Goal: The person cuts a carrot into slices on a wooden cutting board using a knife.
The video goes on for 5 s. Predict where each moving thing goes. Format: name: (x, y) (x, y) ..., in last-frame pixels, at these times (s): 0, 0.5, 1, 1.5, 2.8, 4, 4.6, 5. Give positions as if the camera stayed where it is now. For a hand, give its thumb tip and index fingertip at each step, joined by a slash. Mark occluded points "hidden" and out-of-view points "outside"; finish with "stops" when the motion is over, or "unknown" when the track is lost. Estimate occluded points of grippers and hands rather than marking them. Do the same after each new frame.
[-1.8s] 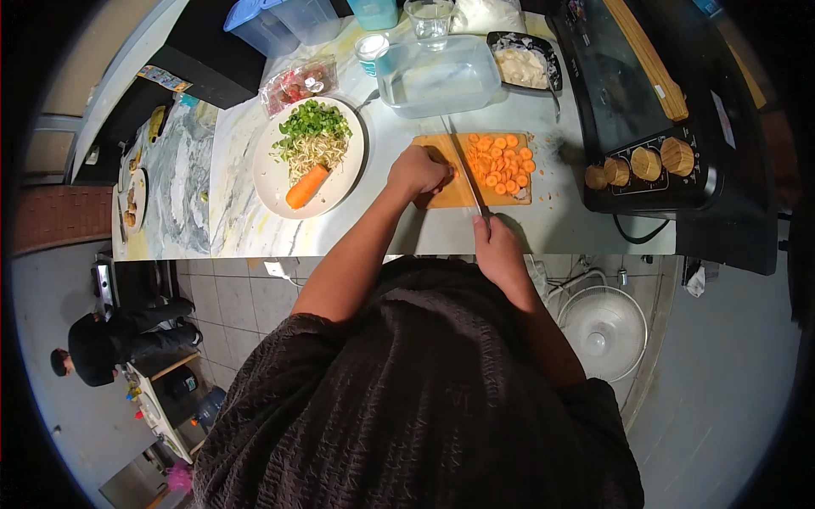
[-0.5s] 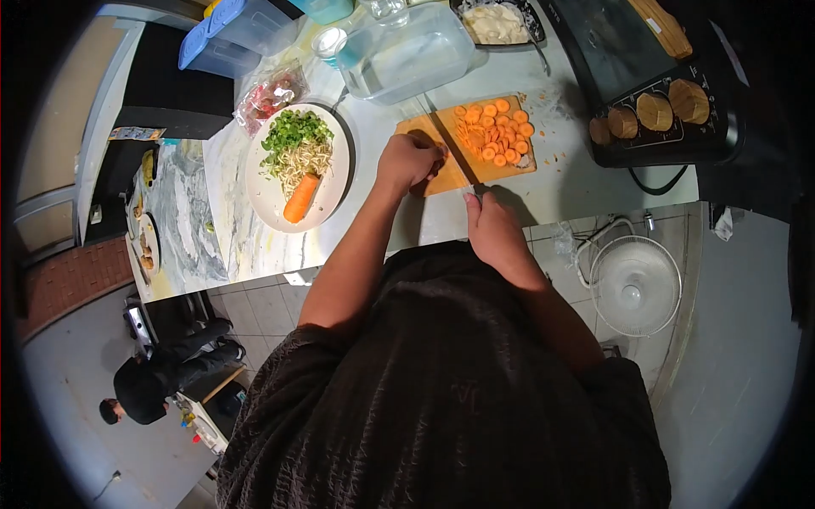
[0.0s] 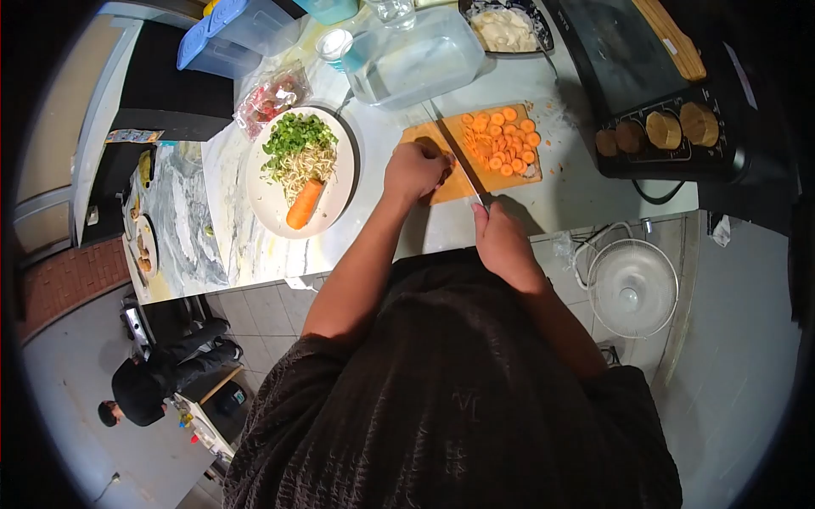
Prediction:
right hand: (474, 207)/(488, 217) (474, 203)/(487, 217) (492, 211)/(506, 221) (490, 206)/(504, 217) (474, 210)/(488, 222) stops

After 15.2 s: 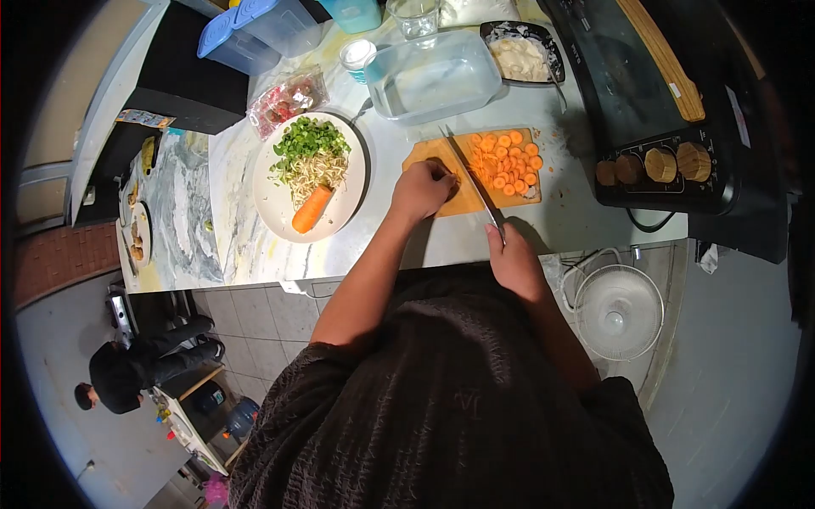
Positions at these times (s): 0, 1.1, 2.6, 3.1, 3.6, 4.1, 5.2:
kitchen knife: (475, 183) (462, 186) (464, 188) (464, 188) (461, 184) (480, 196) (492, 190)
small carrot piece: (458, 181) (456, 182) (456, 181) (457, 182) (456, 182) hidden (476, 174)
right hand: (490, 227)/(499, 238) (472, 230)/(487, 240) (476, 233)/(486, 245) (473, 233)/(485, 246) (468, 230)/(482, 243) (487, 241)/(501, 251) (508, 232)/(518, 247)

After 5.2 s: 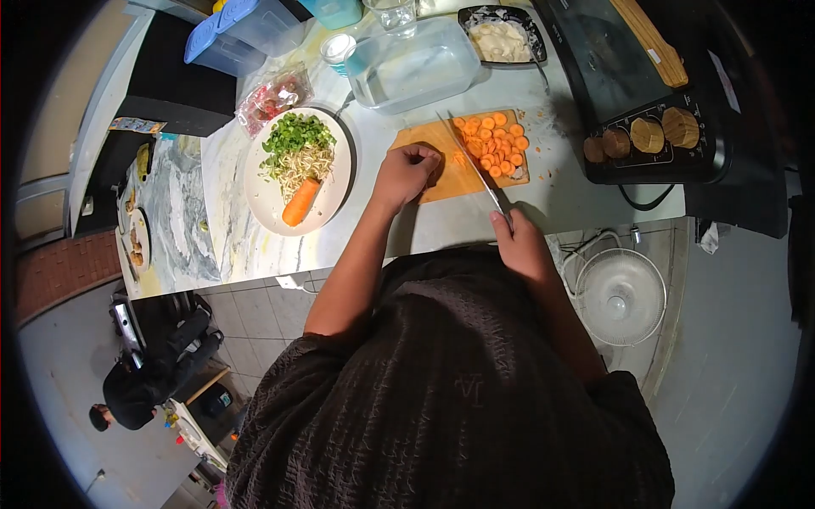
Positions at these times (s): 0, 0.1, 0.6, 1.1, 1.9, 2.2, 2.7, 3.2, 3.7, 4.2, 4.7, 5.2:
kitchen knife: (478, 172) (484, 169) (507, 161) (514, 160) (519, 146) (486, 149) (456, 163) (448, 169) (447, 168) (445, 167) (447, 169) (436, 167)
round carrot slice: hidden hidden hidden hidden (472, 134) (438, 152) (440, 161) stops
left hand: (438, 156)/(438, 164) (438, 156)/(436, 162) (469, 152)/(466, 142) (471, 152)/(473, 142) (469, 128)/(466, 127) (431, 141)/(427, 141) (408, 142)/(407, 145) (424, 136)/(417, 157) (427, 139)/(417, 158) (428, 141)/(417, 159) (428, 139)/(420, 155) (380, 170)/(369, 172)
right hand: (496, 213)/(507, 228) (502, 212)/(514, 228) (519, 209)/(528, 227) (525, 206)/(533, 224) (533, 194)/(540, 214) (506, 195)/(515, 209) (478, 209)/(489, 219) (470, 211)/(483, 219) (467, 211)/(482, 220) (463, 214)/(481, 222) (463, 212)/(480, 222) (453, 211)/(467, 219)

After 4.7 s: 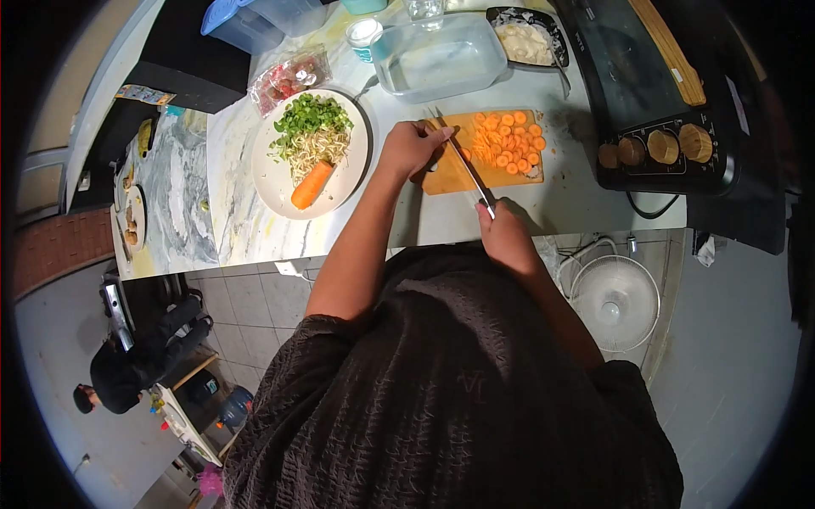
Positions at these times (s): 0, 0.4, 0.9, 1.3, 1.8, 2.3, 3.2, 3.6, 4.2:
kitchen knife: (465, 163) (455, 159) (467, 155) (486, 156) (513, 159) (511, 156) (516, 153) (492, 158) (485, 161)
left hand: (449, 131)/(438, 147) (398, 158)/(385, 160) (385, 181)/(378, 183) (388, 179)/(379, 184) (429, 128)/(417, 132) (450, 136)/(452, 129) (460, 154)/(461, 142) (451, 160)/(444, 150) (454, 150)/(444, 156)
right hand: (478, 207)/(493, 218) (470, 205)/(482, 214) (482, 201)/(495, 216) (501, 206)/(511, 220) (522, 211)/(531, 225) (523, 208)/(531, 222) (523, 205)/(531, 220) (507, 205)/(515, 218) (498, 207)/(506, 221)

